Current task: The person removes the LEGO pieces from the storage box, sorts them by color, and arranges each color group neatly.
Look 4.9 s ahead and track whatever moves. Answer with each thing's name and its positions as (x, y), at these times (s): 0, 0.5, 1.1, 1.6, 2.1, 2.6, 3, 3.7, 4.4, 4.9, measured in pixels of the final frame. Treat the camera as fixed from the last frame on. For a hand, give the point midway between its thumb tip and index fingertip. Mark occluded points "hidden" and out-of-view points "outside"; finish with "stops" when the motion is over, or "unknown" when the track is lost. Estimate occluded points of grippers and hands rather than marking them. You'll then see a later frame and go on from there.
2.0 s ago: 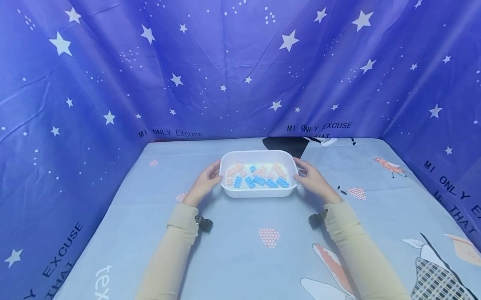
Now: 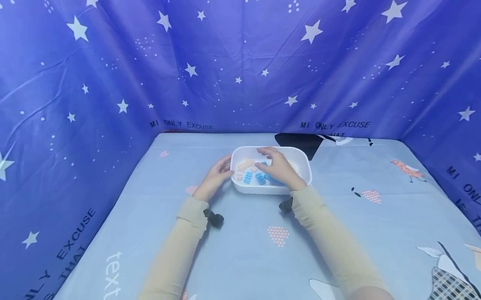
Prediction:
small pink square LEGO brick: (240, 177) (240, 177) (240, 177) (241, 176) (240, 175) (242, 171) (243, 167) (245, 183) (241, 203) (240, 205)
right hand: (260, 156) (247, 161) (243, 173) (243, 176) (244, 176) (245, 171) (248, 167) (248, 185) (244, 205) (243, 206)

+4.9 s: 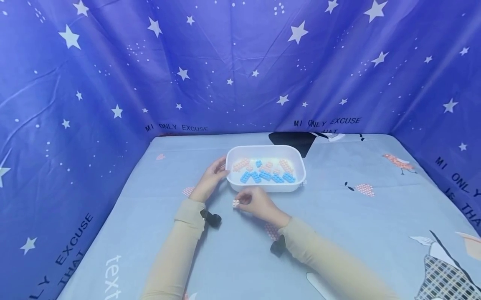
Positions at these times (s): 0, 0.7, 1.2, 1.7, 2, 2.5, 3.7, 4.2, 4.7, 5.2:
right hand: (239, 205) (240, 207) (239, 208) (240, 205) (242, 201) (247, 183) (248, 151) (248, 151) (246, 153) (247, 157)

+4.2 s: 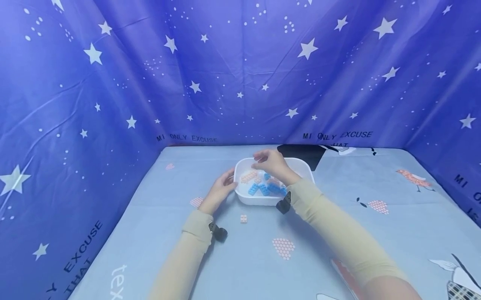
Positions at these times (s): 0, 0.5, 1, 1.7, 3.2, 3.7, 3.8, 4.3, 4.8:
right hand: (256, 161) (255, 164) (255, 168) (257, 173) (259, 176) (259, 174) (258, 173) (259, 171) (263, 173)

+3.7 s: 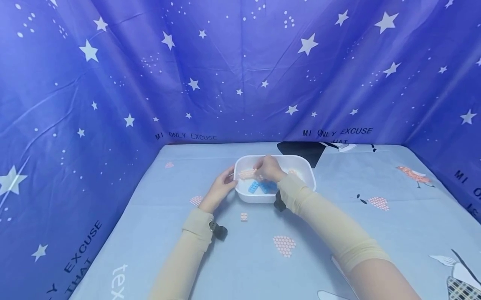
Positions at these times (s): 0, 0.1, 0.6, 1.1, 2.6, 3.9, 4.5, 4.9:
long pink LEGO piece: (247, 173) (247, 172) (248, 169) (252, 171) (263, 214) stops
right hand: (259, 172) (258, 171) (259, 169) (263, 172) (274, 215) (274, 218) (280, 213) (283, 189)

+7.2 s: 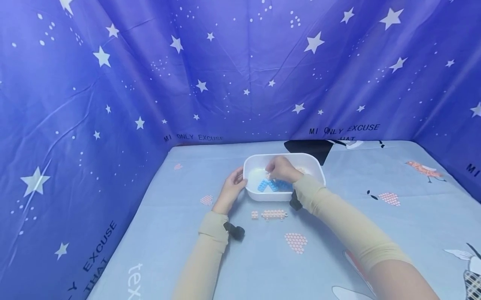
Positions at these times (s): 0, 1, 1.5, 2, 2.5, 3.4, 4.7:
small pink square LEGO brick: (270, 176) (269, 176) (269, 172) (272, 169) (277, 176) (292, 197) (296, 212)
right hand: (272, 175) (271, 175) (272, 173) (274, 170) (280, 176) (297, 199) (299, 215)

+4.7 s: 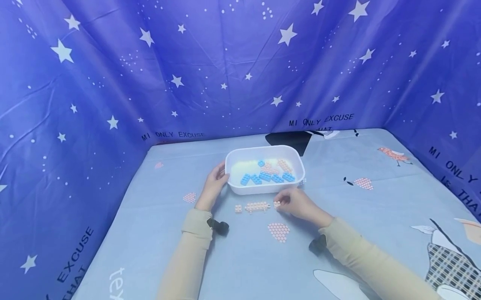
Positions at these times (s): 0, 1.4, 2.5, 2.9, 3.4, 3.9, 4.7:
right hand: (281, 207) (288, 204) (290, 172) (282, 168) (278, 164) (273, 164) (272, 166)

